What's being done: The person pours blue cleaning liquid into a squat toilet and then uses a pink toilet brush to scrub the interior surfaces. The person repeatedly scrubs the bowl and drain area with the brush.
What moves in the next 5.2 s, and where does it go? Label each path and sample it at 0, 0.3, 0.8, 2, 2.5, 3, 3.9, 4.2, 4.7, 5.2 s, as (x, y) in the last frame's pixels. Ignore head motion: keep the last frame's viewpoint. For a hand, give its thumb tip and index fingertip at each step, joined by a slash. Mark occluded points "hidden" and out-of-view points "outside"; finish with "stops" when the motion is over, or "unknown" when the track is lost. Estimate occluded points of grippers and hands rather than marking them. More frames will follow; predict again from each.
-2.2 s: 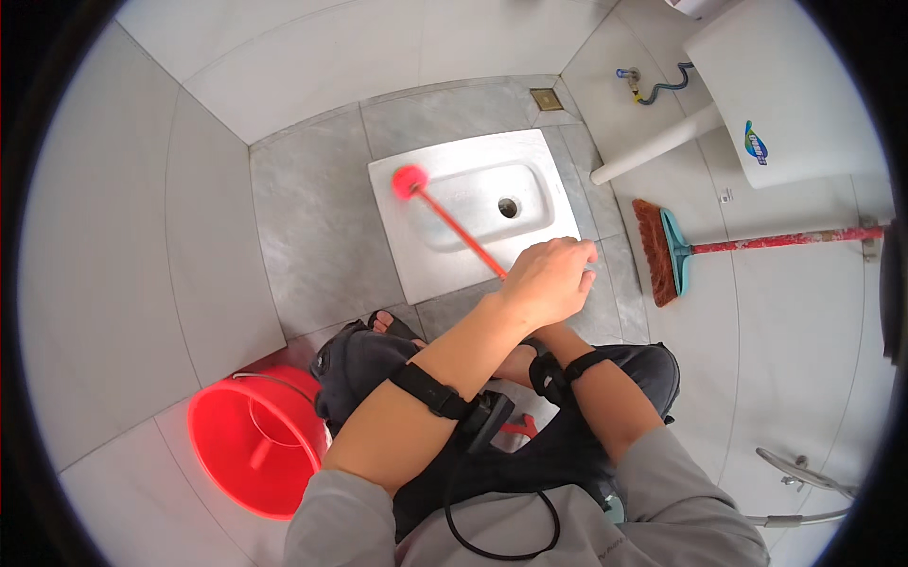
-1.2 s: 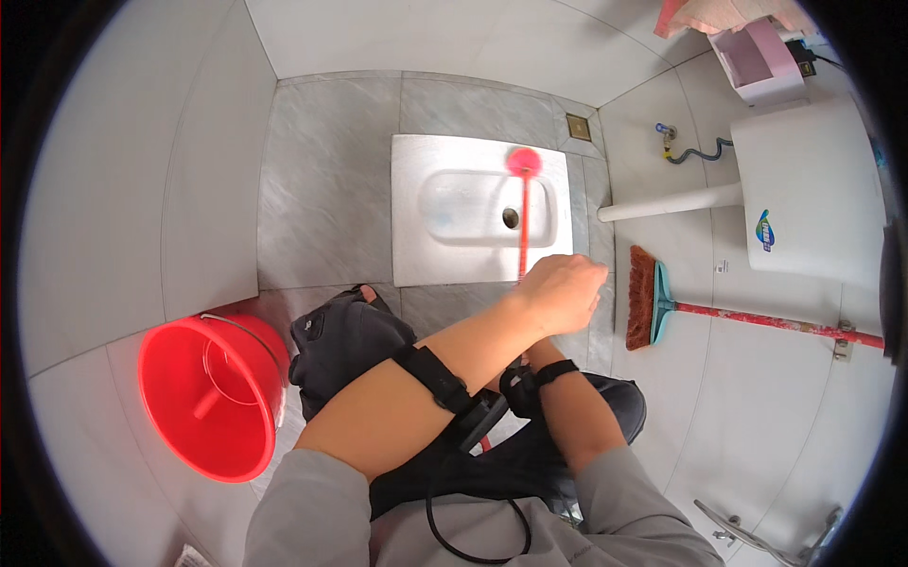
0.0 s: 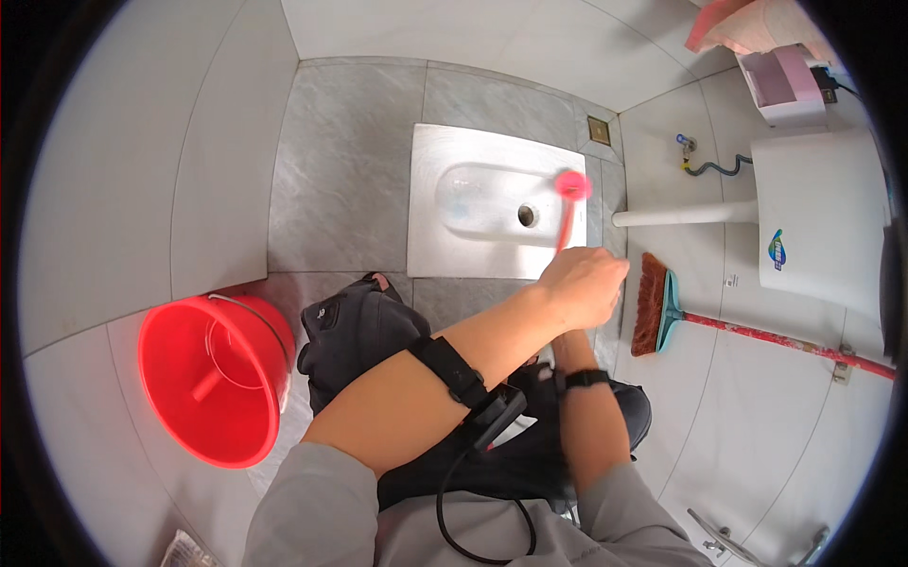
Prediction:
pink toilet brush with red handle: (565, 230) (552, 226) (466, 241) (595, 270) (607, 254) (512, 237) (557, 233) (488, 240) (509, 231) (562, 241)
left hand: (615, 293)/(614, 282) (612, 294)/(611, 283) (616, 296)/(615, 283) (609, 330)/(608, 322) (608, 328)/(605, 323) (619, 304)/(616, 296) (637, 293)/(628, 286) (633, 291)/(625, 286) (632, 297)/(626, 292) (602, 319)/(599, 310)
right hand: (526, 304)/(530, 294) (520, 280)/(527, 274) (481, 323)/(484, 313) (637, 315)/(634, 307) (646, 276)/(642, 269) (559, 297)/(550, 277) (545, 296)/(551, 285) (506, 316)/(511, 302) (511, 317)/(517, 304) (548, 311)/(554, 300)

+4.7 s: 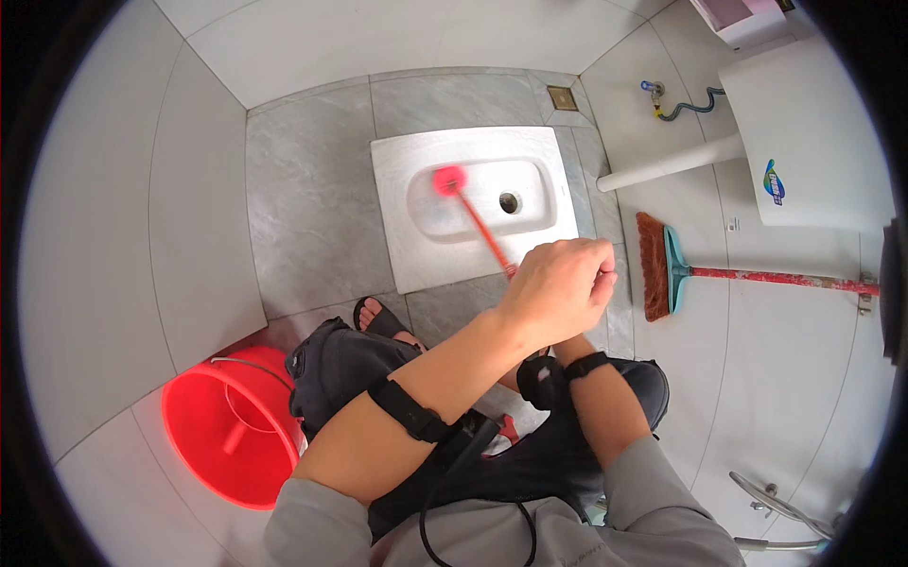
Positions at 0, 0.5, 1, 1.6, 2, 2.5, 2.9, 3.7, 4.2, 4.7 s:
pink toilet brush with red handle: (481, 227) (537, 224) (532, 235) (486, 254) (489, 255) (470, 238) (507, 226) (485, 221) (527, 236) (467, 266)
left hand: (607, 275)/(600, 271) (584, 302)/(580, 293) (587, 305)/(583, 293) (587, 301)/(583, 289) (589, 299)/(586, 288) (595, 288)/(591, 281) (600, 286)/(594, 283) (585, 284)/(581, 282) (579, 281)/(576, 277) (578, 284)/(574, 278)
right hand: (503, 313)/(507, 297) (539, 298)/(545, 284) (540, 308)/(539, 289) (532, 324)/(527, 302) (550, 321)/(542, 302) (524, 268)/(515, 250) (522, 264)/(520, 246) (532, 264)/(527, 249) (573, 270)/(571, 262) (514, 261)/(516, 249)

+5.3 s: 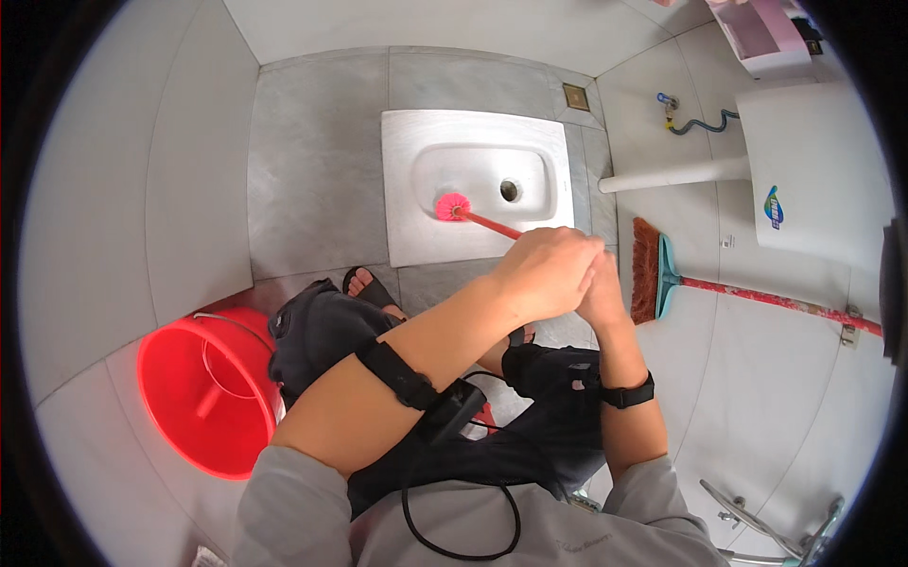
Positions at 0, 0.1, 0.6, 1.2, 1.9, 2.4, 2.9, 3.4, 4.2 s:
pink toilet brush with red handle: (497, 227) (497, 219) (483, 189) (497, 214) (480, 202) (478, 210) (534, 200) (513, 197) (508, 202)
left hand: (590, 269)/(587, 263) (595, 263)/(594, 257) (614, 240)/(613, 238) (605, 245)/(606, 239) (610, 246)/(611, 241) (609, 247)/(608, 243) (598, 255)/(601, 252) (595, 258)/(596, 256) (588, 269)/(591, 264)
right hand: (552, 260)/(556, 250) (551, 244)/(555, 234) (527, 216)/(532, 210) (556, 214)/(558, 217) (516, 237)/(518, 232) (530, 245)/(531, 238) (534, 252)/(535, 243) (516, 255)/(516, 244) (504, 253)/(497, 243)

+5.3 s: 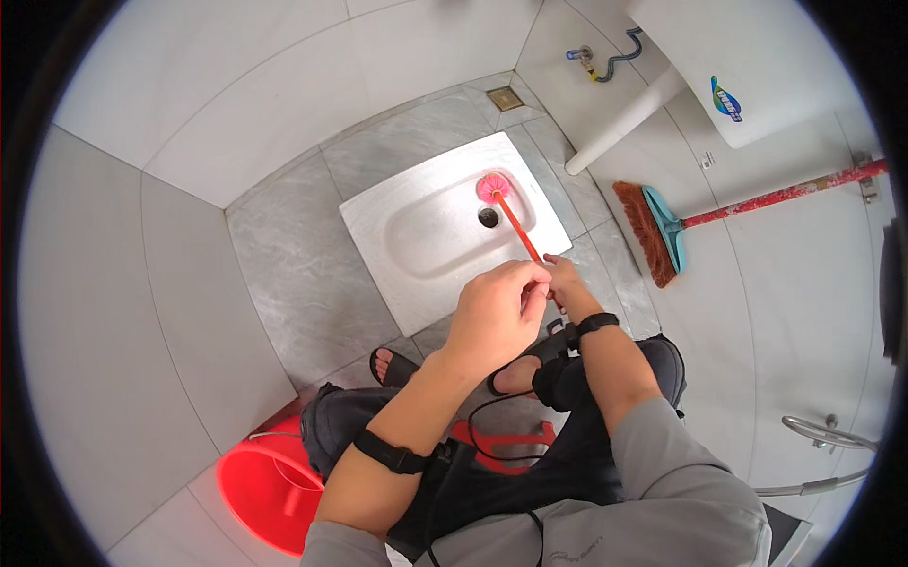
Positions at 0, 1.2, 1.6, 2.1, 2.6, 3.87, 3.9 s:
pink toilet brush with red handle: (518, 228) (464, 242) (434, 245) (470, 249) (521, 209) (521, 303) (535, 302)
left hand: (539, 286)/(542, 279) (533, 355)/(537, 345) (536, 354)/(543, 342) (537, 352)/(543, 341) (529, 351)/(534, 342) (494, 283)/(499, 259) (495, 280)/(499, 256)
right hand: (529, 266)/(536, 257) (519, 213)/(520, 210) (494, 222)/(501, 216) (525, 236)/(526, 232) (566, 222)/(571, 221) (539, 358)/(540, 361) (545, 358)/(545, 363)

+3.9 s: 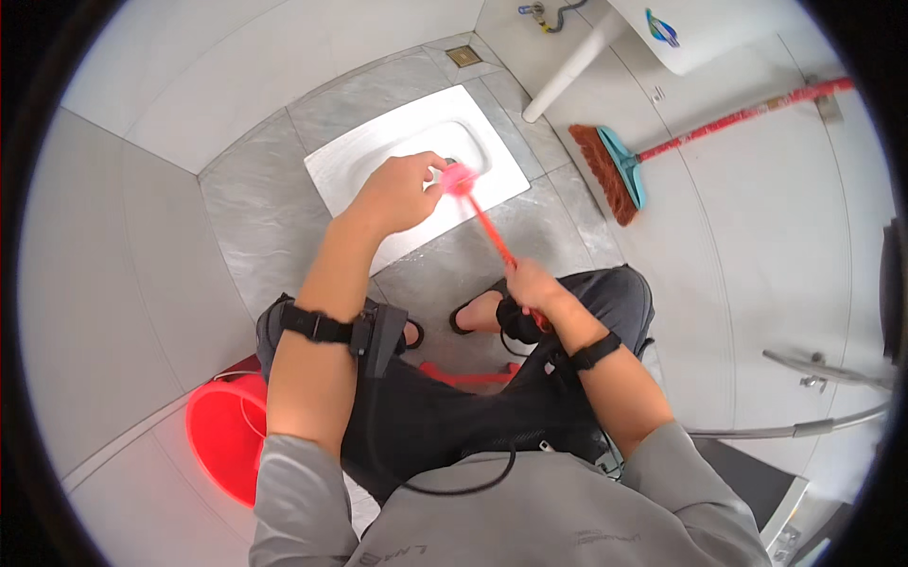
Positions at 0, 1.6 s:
pink toilet brush with red handle: (490, 230) (497, 278)
left hand: (438, 193)/(443, 173) (364, 176)/(370, 167)
right hand: (503, 284)/(504, 291) (512, 335)/(530, 310)

